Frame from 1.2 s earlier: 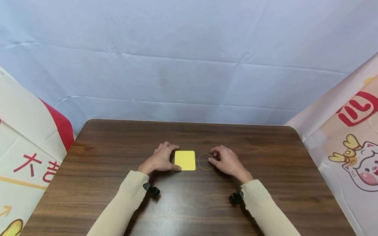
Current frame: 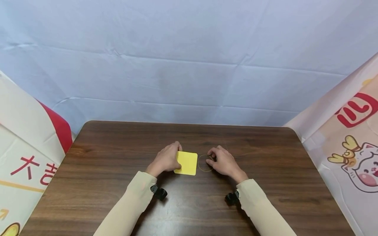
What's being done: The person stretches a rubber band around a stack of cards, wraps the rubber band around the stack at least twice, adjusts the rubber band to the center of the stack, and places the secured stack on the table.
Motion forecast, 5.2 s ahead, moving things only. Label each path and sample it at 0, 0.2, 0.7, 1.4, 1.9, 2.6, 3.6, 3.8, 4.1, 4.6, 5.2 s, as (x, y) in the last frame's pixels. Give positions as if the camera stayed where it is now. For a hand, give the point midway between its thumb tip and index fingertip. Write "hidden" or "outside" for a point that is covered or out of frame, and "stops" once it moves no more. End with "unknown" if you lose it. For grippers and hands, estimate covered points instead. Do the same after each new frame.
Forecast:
stack of yellow cards: (186, 163) (187, 161) (186, 160) (186, 162) (186, 163) (185, 156) (190, 149) (192, 154) (195, 161) (200, 164) (191, 145)
tan rubber band: (206, 163) (206, 163) (206, 164) (207, 165) (209, 166) (224, 149) (215, 152) (210, 155) (206, 161) (201, 165) (194, 160)
left hand: (185, 159) (184, 156) (183, 157) (186, 161) (185, 162) (184, 156) (187, 149) (190, 153) (193, 159) (197, 162) (188, 145)
right hand: (211, 158) (212, 157) (214, 158) (212, 161) (214, 161) (226, 147) (213, 152) (208, 155) (203, 160) (199, 165) (196, 175)

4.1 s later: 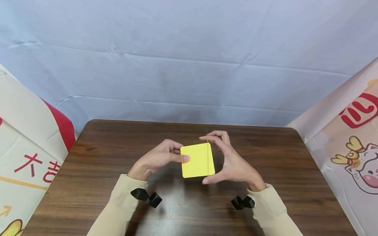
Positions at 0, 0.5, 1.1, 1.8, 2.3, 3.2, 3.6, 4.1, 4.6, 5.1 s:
stack of yellow cards: (197, 161) (202, 164) (193, 145) (183, 133) (178, 123) (195, 153) (197, 154) (200, 155) (197, 154) (194, 154)
tan rubber band: (208, 160) (203, 164) (196, 160) (193, 152) (189, 134) (207, 152) (207, 153) (204, 153) (197, 154) (195, 154)
left hand: (195, 158) (199, 161) (190, 144) (182, 134) (178, 125) (192, 153) (195, 154) (196, 154) (193, 154) (192, 151)
right hand: (205, 160) (201, 164) (198, 174) (203, 173) (206, 150) (204, 151) (202, 153) (200, 154) (209, 150) (204, 155)

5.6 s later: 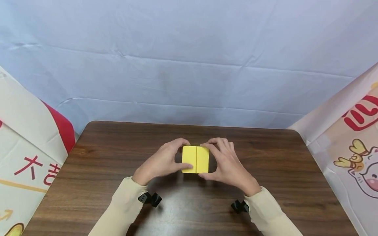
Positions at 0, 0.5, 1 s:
left hand: (195, 157) (192, 164) (193, 165)

